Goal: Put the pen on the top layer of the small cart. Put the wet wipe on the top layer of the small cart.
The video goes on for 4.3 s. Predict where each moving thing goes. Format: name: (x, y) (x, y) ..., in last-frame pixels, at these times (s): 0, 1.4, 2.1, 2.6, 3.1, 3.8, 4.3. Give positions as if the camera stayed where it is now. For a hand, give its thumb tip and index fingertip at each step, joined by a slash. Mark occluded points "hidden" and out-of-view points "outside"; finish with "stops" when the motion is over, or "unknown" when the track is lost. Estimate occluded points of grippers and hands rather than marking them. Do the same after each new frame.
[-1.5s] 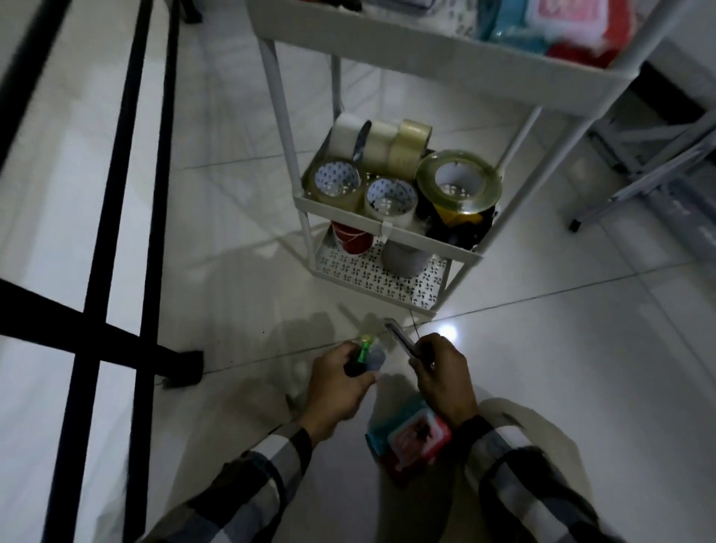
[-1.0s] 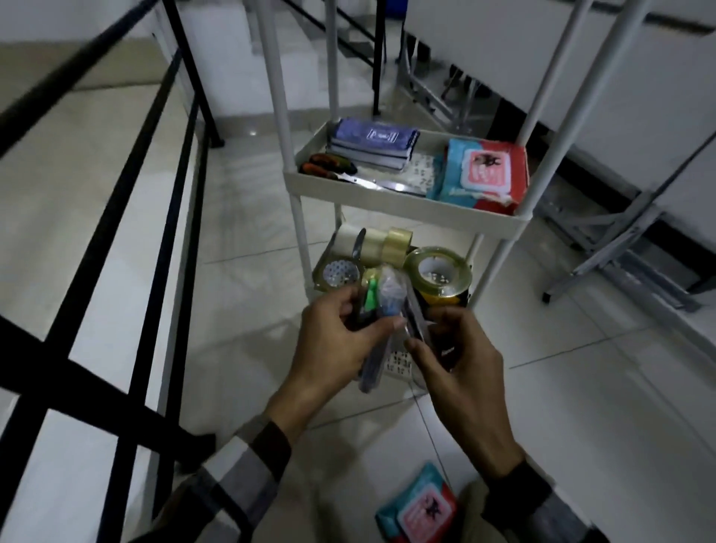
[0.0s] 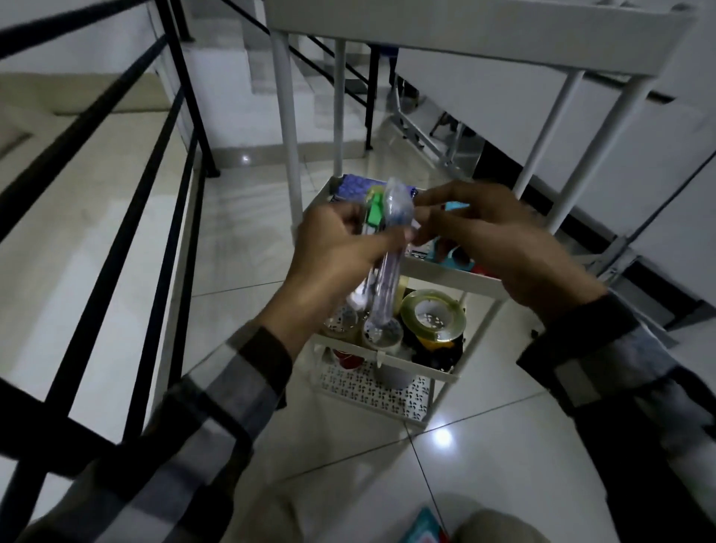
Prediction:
bunch of packaged pens with green clip: (383, 249) (427, 221) (421, 217) stops
teal and red wet wipe pack: (425, 530) (425, 530) (425, 530) (425, 530) outside outside (430, 460)
left hand: (413, 231)/(395, 216) (418, 205)/(413, 198) (441, 209)/(429, 177) (420, 460)/(419, 437) outside outside/(392, 535) (399, 434)/(397, 417)
right hand: (416, 213)/(413, 210) (458, 195)/(463, 187) (463, 269)/(463, 252) (451, 475)/(457, 440) (426, 542)/(433, 505) (420, 522)/(429, 500) (428, 407)/(435, 378)

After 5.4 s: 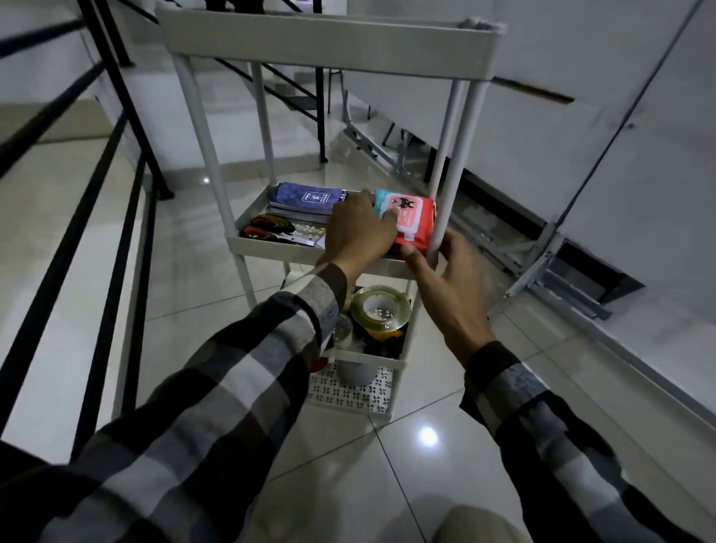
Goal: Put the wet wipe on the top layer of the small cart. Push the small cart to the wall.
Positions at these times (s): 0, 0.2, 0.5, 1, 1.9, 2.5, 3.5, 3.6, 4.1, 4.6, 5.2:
small white tiered cart: (341, 235) (341, 235) (341, 235) (341, 235) (341, 235) (341, 235) (353, 250) (360, 253) (453, 267) (537, 281) (609, 284)
left hand: (393, 204)/(377, 200) (396, 207)/(379, 207) (400, 205)/(375, 196) (431, 242)/(397, 209) outside outside outside outside outside outside outside
right hand: (406, 245)/(426, 228) (397, 249)/(419, 231) (400, 248)/(425, 226) (434, 299)/(484, 250) outside outside outside/(467, 52) outside/(478, 53) outside/(651, 64) outside outside

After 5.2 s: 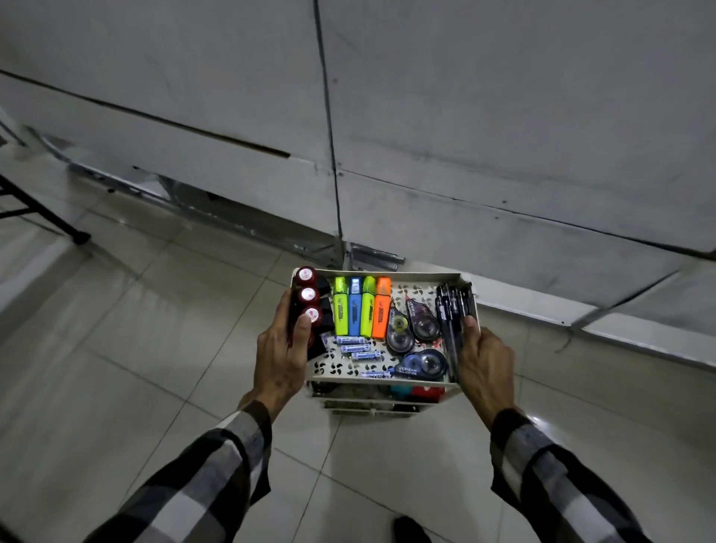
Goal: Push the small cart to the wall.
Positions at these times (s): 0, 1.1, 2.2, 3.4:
small white tiered cart: (383, 340) (449, 288) (487, 244) (493, 240)
left hand: (307, 312)/(298, 280) (417, 241)/(393, 222) (469, 154)/(454, 159) (478, 155)/(460, 147)
right hand: (472, 317)/(468, 354) (550, 240)/(544, 278) (593, 200)/(578, 239) (599, 195)/(584, 225)

